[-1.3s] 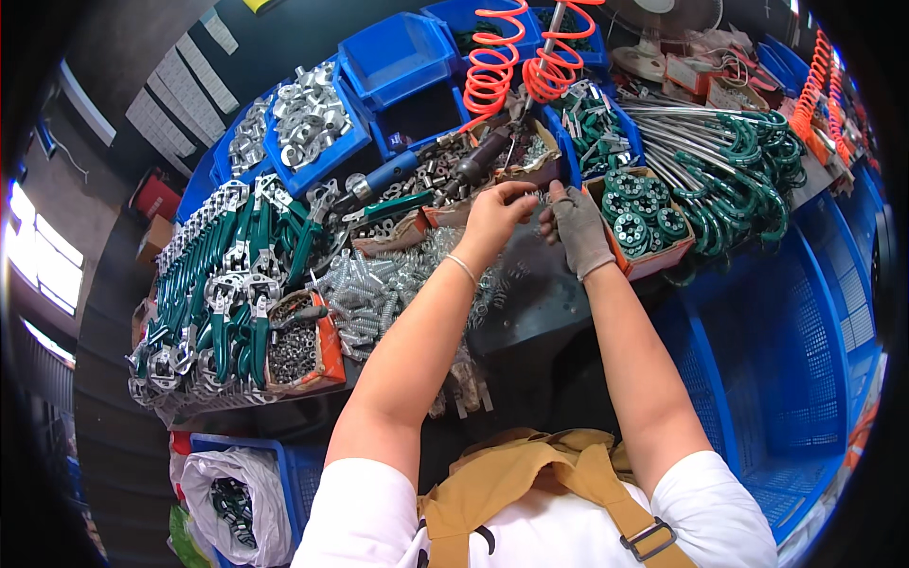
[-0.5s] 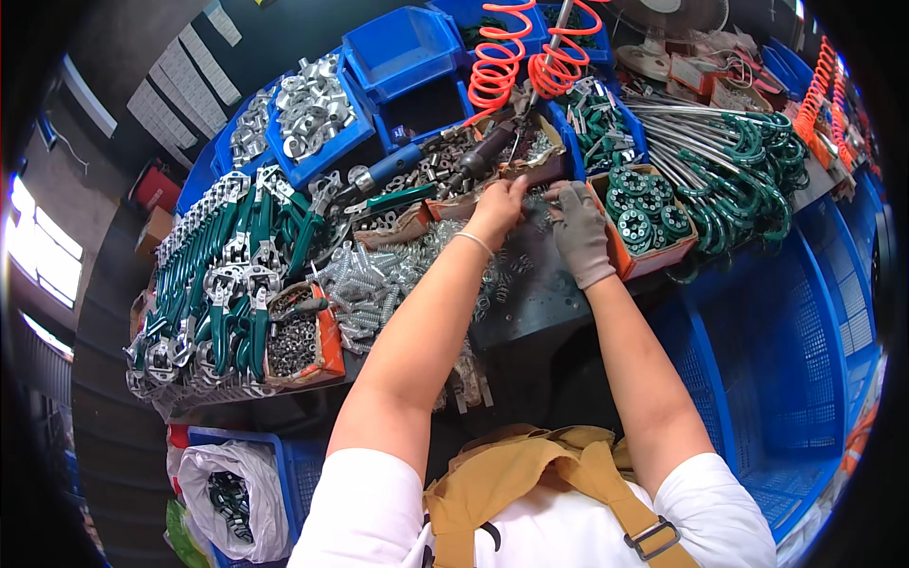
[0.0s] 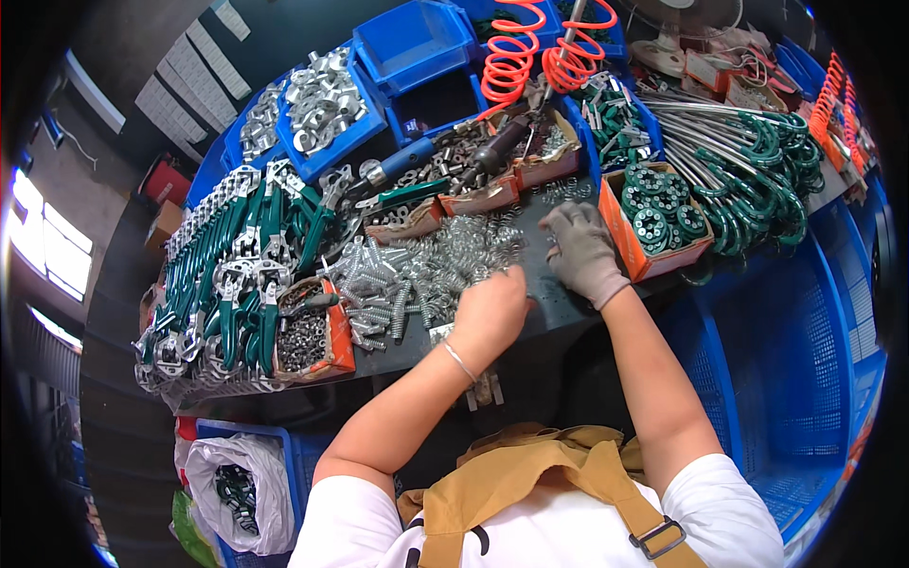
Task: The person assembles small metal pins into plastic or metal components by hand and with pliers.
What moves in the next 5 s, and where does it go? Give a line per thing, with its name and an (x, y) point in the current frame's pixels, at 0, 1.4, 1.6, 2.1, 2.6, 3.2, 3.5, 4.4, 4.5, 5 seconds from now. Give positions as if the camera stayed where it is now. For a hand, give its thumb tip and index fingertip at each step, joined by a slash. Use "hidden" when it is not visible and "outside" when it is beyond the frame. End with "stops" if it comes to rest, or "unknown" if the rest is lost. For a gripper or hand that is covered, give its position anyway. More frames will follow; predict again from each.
tangled clump of metal springs: hidden hidden hidden hidden hidden (492, 202) (513, 196) (548, 196) (559, 194) (547, 193)
left hand: (530, 300)/(509, 287) (529, 186)/(527, 206) (536, 185)/(524, 183) (550, 172)/(554, 172) (508, 244)/(508, 236) (487, 200)/(483, 186) (505, 205)/(499, 187) (536, 174)/(532, 189) (550, 186)/(546, 174) (542, 183)/(536, 188)
right hand: (552, 253)/(543, 233) (563, 197)/(563, 191) (567, 189)/(566, 188) (569, 185)/(565, 187) (537, 222)/(526, 198) (524, 188)/(527, 191) (528, 188)/(519, 186) (563, 190)/(567, 184) (564, 187)/(561, 191) (555, 202)/(559, 194)

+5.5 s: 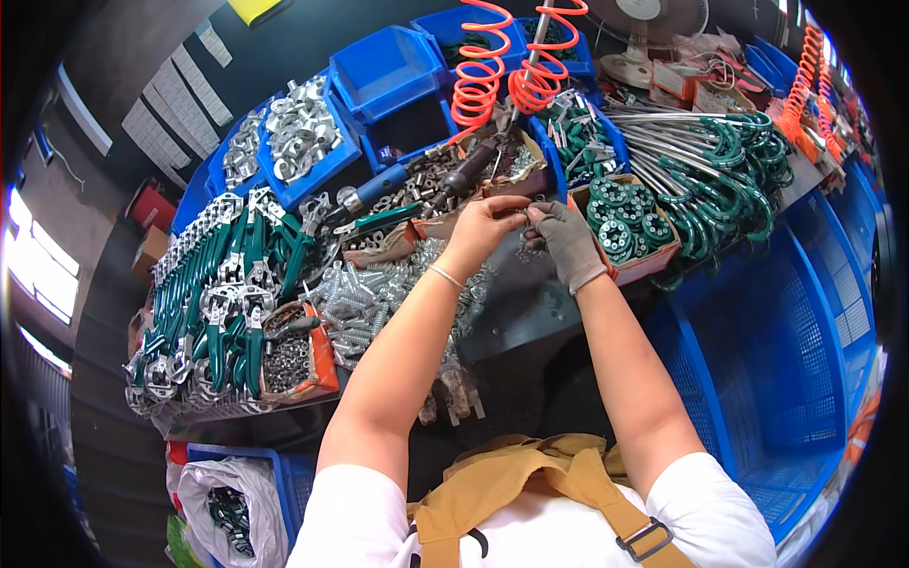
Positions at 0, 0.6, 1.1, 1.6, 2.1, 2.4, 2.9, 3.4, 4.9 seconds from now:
left hand: (524, 214)/(524, 200) (528, 215)/(526, 202) (508, 193)/(508, 216) (522, 212)/(523, 220) (529, 209)/(530, 213) (509, 205)/(507, 228) (529, 219)/(531, 213) (519, 219)/(519, 209) (468, 222)/(472, 210)
right hand: (532, 209)/(528, 212) (538, 209)/(537, 210) (532, 226)/(530, 210) (540, 213)/(547, 204) (539, 213)/(546, 205) (532, 219)/(534, 206) (542, 205)/(545, 211) (537, 209)/(535, 212) (501, 240)/(491, 219)

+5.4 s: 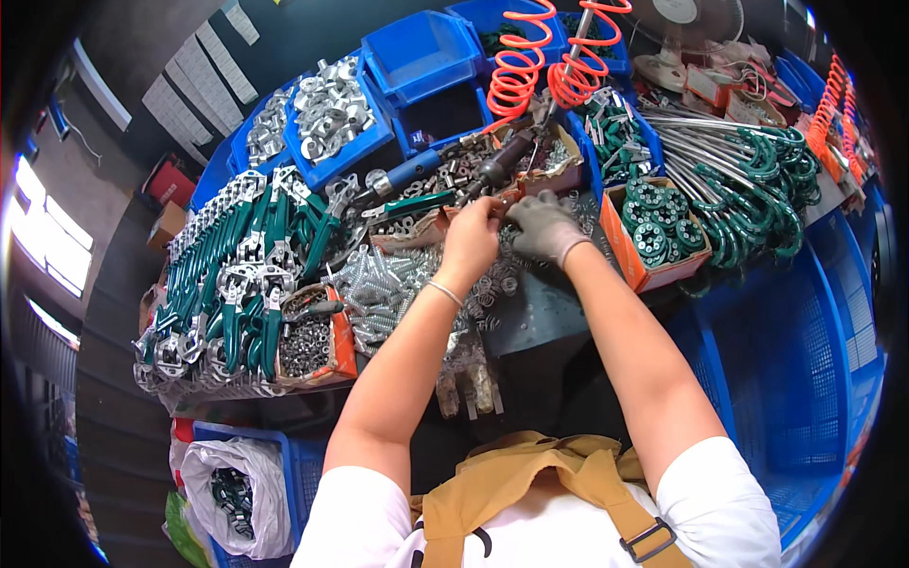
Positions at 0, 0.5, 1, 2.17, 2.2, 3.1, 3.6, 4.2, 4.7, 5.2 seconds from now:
interlocked small metal springs: hidden hidden (541, 219) (547, 218) (547, 218) (550, 222) (556, 225) (556, 225) (555, 232) (554, 238)
left hand: (495, 221)/(497, 206) (494, 244)/(502, 224) (533, 227)/(532, 200) (540, 217)/(536, 213) (540, 216)/(536, 213) (543, 219)/(542, 224) (551, 227)/(555, 224) (548, 232)/(549, 224) (546, 235)/(550, 231) (545, 240)/(547, 236)
right hand: (524, 239)/(521, 217) (545, 233)/(540, 215) (539, 219)/(542, 213) (558, 214)/(551, 215) (557, 215)/(550, 215) (556, 228)/(558, 219) (563, 239)/(568, 218) (561, 233)/(563, 223) (560, 244)/(569, 227) (559, 247)/(567, 232)

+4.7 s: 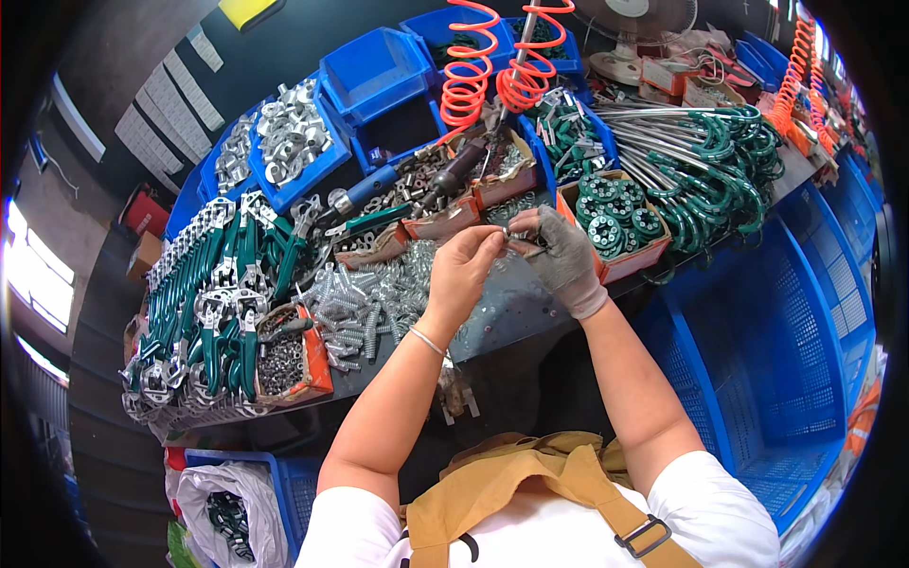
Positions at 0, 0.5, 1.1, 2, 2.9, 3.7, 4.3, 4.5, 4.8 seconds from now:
interlocked small metal springs: (507, 233) (506, 238) (503, 244) (505, 259) (509, 248) (510, 267) (500, 295) stops
left hand: (498, 237)/(503, 232) (498, 241)/(501, 237) (496, 246)/(498, 247) (497, 250)/(502, 257) (503, 251)/(508, 242) (506, 275)/(506, 259) (490, 299)/(494, 284) (482, 291)/(491, 286) (473, 287)/(492, 289)
right hand: (512, 244)/(519, 226) (512, 247)/(518, 231) (508, 255)/(512, 235) (518, 265)/(515, 247) (513, 257)/(520, 239) (516, 277)/(519, 258) (510, 297)/(513, 297) (508, 296)/(514, 291) (507, 306)/(515, 308)

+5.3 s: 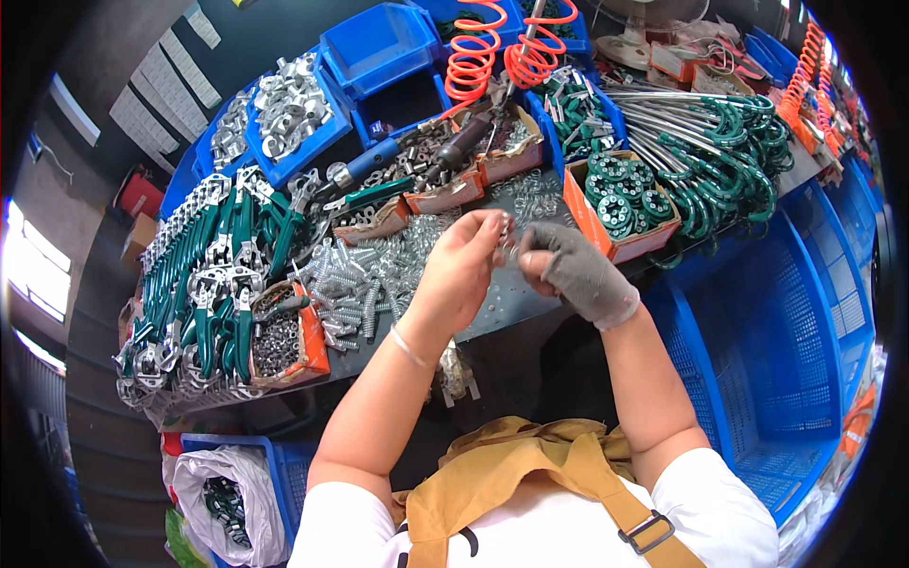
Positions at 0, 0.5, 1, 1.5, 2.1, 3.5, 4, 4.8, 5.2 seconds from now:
interlocked small metal springs: (507, 241) (515, 199) hidden hidden hidden hidden hidden hidden hidden
left hand: (497, 218)/(507, 214) (507, 180)/(509, 187) (504, 172)/(500, 174) (512, 182)/(508, 183) (502, 167)/(503, 185) (467, 215)/(468, 199) (493, 187)/(497, 182) (503, 181)/(501, 205) (482, 211)/(480, 211)
right hand: (529, 254)/(533, 263) (533, 211)/(536, 204) (531, 172)/(540, 164) (526, 158)/(512, 161) (517, 186)/(509, 171) (503, 211)/(499, 197) (504, 191)/(502, 190) (519, 199)/(522, 187) (504, 255)/(497, 238)

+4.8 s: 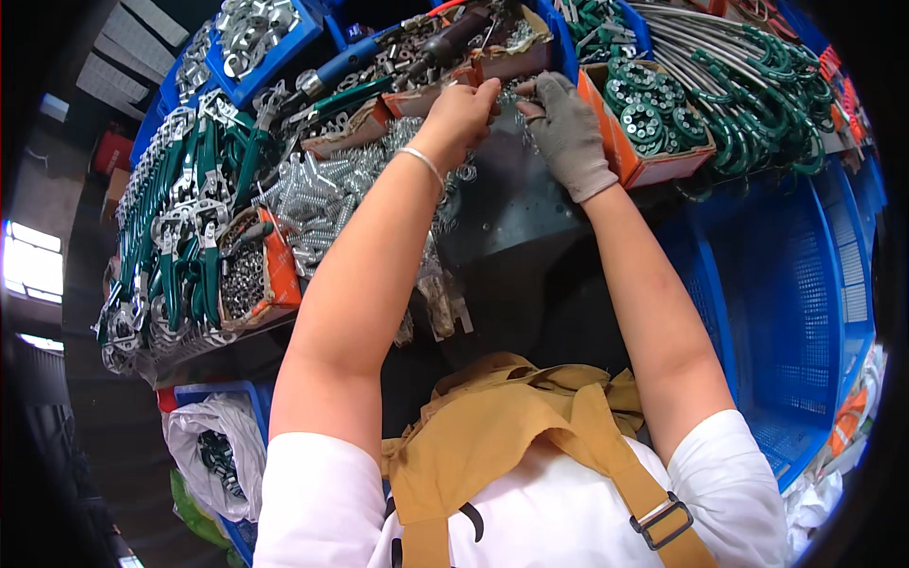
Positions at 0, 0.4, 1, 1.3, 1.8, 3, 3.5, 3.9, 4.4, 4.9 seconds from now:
left hand: (503, 80)/(500, 108) (476, 106)/(474, 109) (404, 352)/(403, 348) (420, 368)/(427, 362) (426, 347)/(435, 344) (471, 189)/(466, 167) (474, 188)/(471, 175) (474, 86)/(478, 61) (474, 86)/(472, 78) (478, 84)/(474, 81)
right hand: (522, 100)/(526, 87) (503, 166)/(495, 146) (524, 162)/(503, 129) (543, 185)/(518, 154) (527, 180)/(521, 144) (462, 129)/(458, 111) (468, 134)/(474, 125) (515, 58)/(514, 50) (506, 71)/(505, 66) (515, 75)/(511, 70)

